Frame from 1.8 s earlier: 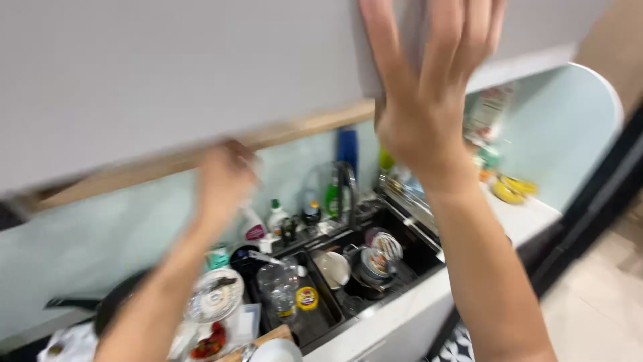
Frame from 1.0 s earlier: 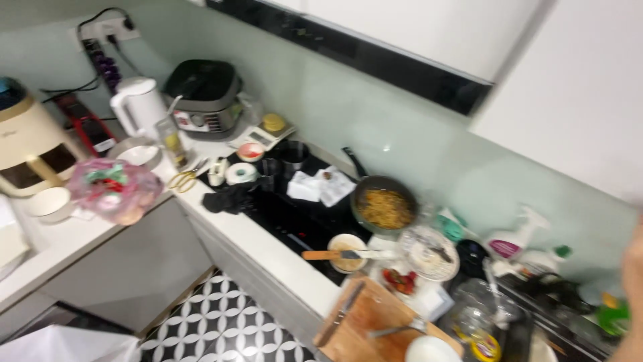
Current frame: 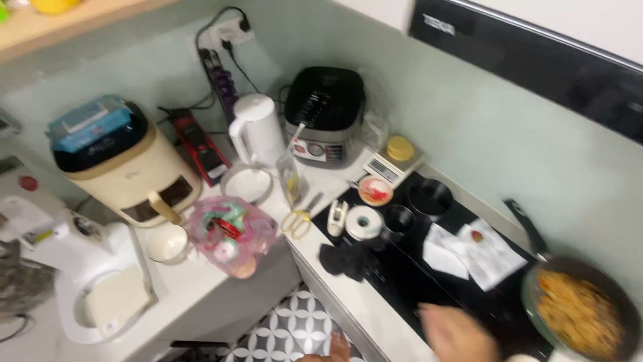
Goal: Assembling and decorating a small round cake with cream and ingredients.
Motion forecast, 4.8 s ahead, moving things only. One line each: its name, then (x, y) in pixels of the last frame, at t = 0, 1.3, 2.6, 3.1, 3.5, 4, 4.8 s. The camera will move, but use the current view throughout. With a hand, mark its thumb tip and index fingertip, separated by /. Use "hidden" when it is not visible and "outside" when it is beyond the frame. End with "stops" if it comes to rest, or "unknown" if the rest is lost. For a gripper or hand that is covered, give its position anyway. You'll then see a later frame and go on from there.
square cream cake board: (119, 299) (277, 201) (282, 214) (274, 225) (286, 268) (310, 264) (418, 296)
large metal cake ring: (430, 198) (430, 198) (430, 198) (430, 198) (442, 202) (423, 269) hidden
left hand: outside/(350, 358) (256, 198)/(247, 195) (271, 207)/(262, 194) (261, 219)/(256, 215) (277, 252)/(280, 250) (290, 261)/(292, 252) (390, 306)/(411, 300)
right hand: (427, 319)/(427, 309) (312, 208)/(321, 191) (328, 203)/(333, 203) (415, 224)/(415, 219) (437, 223)/(437, 223) (418, 303)/(418, 297) (431, 323)/(440, 318)

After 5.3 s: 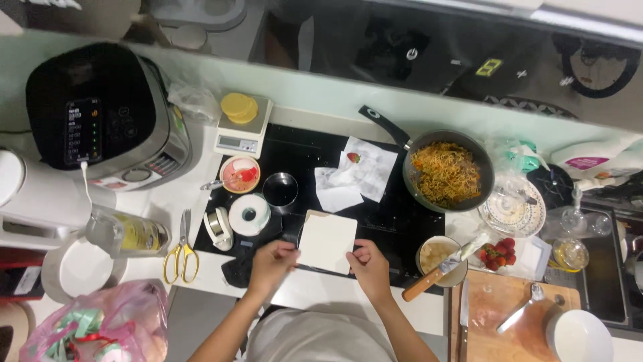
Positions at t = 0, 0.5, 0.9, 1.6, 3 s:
square cream cake board: (328, 241) (328, 227) (342, 200) (345, 231) (325, 236)
left hand: (297, 253)/(296, 249) (300, 246)/(299, 241) (294, 252)/(291, 239) (302, 263)/(295, 254) (271, 264)/(258, 262)
right hand: (348, 252)/(354, 243) (355, 246)/(366, 235) (337, 237)/(328, 225) (332, 266)/(315, 257) (323, 275)/(297, 253)

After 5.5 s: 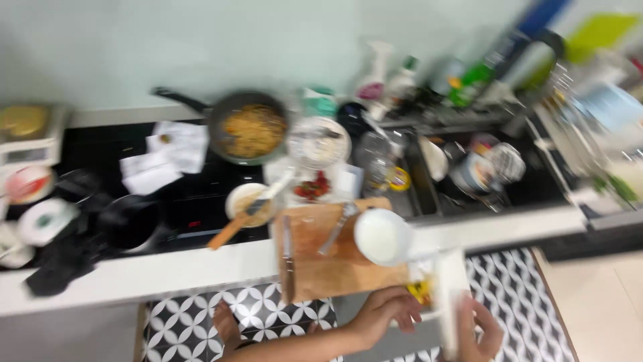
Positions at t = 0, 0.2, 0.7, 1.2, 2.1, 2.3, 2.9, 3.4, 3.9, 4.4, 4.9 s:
square cream cake board: hidden (275, 250) (71, 230) (92, 228) (84, 226) stops
small metal cake ring: (78, 188) (78, 188) (78, 188) (78, 188) (97, 228) (94, 227) (86, 217) stops
wide grey-fronted drawer: hidden hidden hidden hidden hidden hidden hidden (155, 321) (158, 350) stops
clear acetate strip: hidden hidden hidden hidden hidden hidden hidden hidden hidden outside (207, 346)
left hand: (402, 305)/(412, 306) (276, 285)/(287, 265) (96, 256)/(100, 252) (82, 246)/(79, 245) (88, 264)/(98, 248) (83, 265)/(94, 243) (169, 320)/(169, 302) (162, 344)/(170, 314) outside outside (162, 348)/(174, 339)

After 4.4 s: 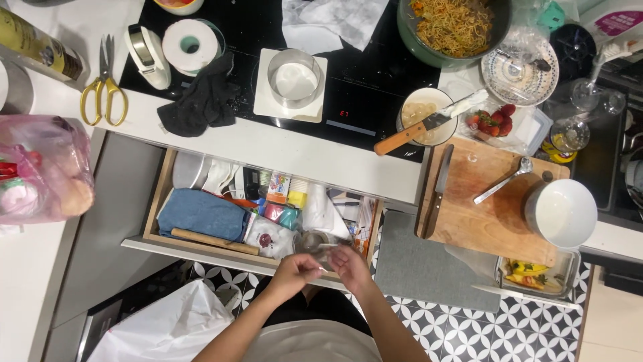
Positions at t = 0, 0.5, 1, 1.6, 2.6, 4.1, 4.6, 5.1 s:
small metal cake ring: (294, 77) (294, 77) (294, 77) (294, 77) (294, 77) (294, 77) (294, 77) (251, 75)
yellow-handled scissors: (104, 87) (104, 87) (104, 87) (104, 87) (104, 87) (290, 271) (234, 205) (93, 77)
wide grey-fronted drawer: (257, 224) (257, 224) (257, 224) (257, 224) (257, 224) (257, 224) (251, 212) (214, 171)
clear acetate strip: (323, 263) (315, 244) (306, 239) (312, 256) (306, 255) (331, 272) (335, 251) (267, 59)
left hand: (318, 269)/(319, 267) (296, 237)/(307, 233) (290, 222)/(294, 216) (303, 246)/(301, 246) (260, 220)/(253, 221) (299, 281)/(302, 276) (239, 207)/(224, 195) (115, 96)/(99, 89)
right hand: (337, 247)/(335, 243) (310, 255)/(315, 235) (319, 246)/(318, 242) (329, 256)/(321, 256) (312, 258)/(310, 256) (331, 265)/(329, 265) (336, 256)/(340, 257) (263, 58)/(268, 52)

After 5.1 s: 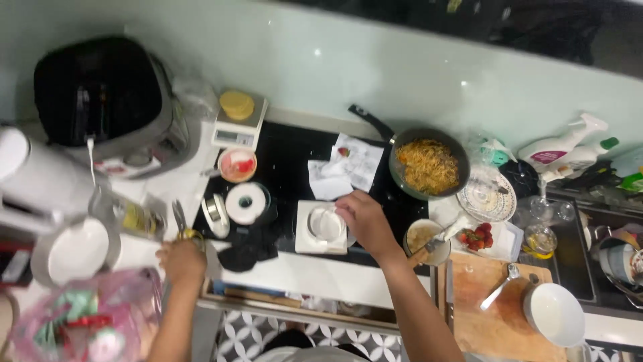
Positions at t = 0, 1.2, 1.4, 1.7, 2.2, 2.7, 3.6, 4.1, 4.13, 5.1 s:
small metal cake ring: (327, 224) (325, 225) (326, 224) (331, 225) (330, 223) (328, 223) (327, 224) (325, 210) stops
yellow-handled scissors: (185, 233) (177, 244) stops
clear acetate strip: (340, 213) (305, 202) (323, 207) (333, 220) (335, 217) (332, 218) (327, 222) (327, 209) stops
round yellow sponge slice: (236, 103) (236, 103) (236, 103) (236, 103) (236, 103) (236, 103) (236, 103) (244, 113) (243, 114) (319, 169)
left hand: (194, 244)/(182, 240) (297, 222)/(294, 215) (306, 219)/(306, 216) (314, 225)/(311, 219) (318, 212)/(316, 211) (305, 211)/(304, 207) (306, 242)/(304, 225) (241, 109)/(230, 108) (245, 106)/(233, 104) (320, 153)/(317, 146)
right hand: (337, 213)/(340, 208) (338, 208)/(335, 201) (334, 215)/(329, 206) (332, 252)/(344, 197) (330, 251)/(340, 197) (338, 251)/(345, 201) (339, 241)/(341, 225) (373, 231)/(371, 218) (372, 233)/(371, 219) (370, 227)/(371, 213)

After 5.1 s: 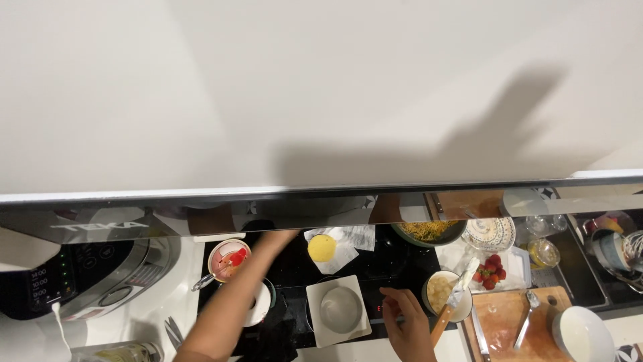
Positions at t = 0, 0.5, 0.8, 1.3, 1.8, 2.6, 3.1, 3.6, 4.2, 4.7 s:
round yellow sponge slice: hidden hidden (267, 207) (328, 289) (332, 311) (339, 316) hidden hidden (327, 318) (322, 318)
left hand: (311, 222)/(306, 213) (251, 186)/(241, 169) (266, 206)/(258, 195) (314, 291)/(311, 280) (321, 309)/(318, 304) (323, 320)/(321, 308) unknown
right hand: (385, 305)/(383, 289) (387, 299)/(385, 284) (352, 278)/(351, 266) (338, 281)/(336, 271) (339, 303)/(338, 290) (347, 315)/(339, 307) unknown

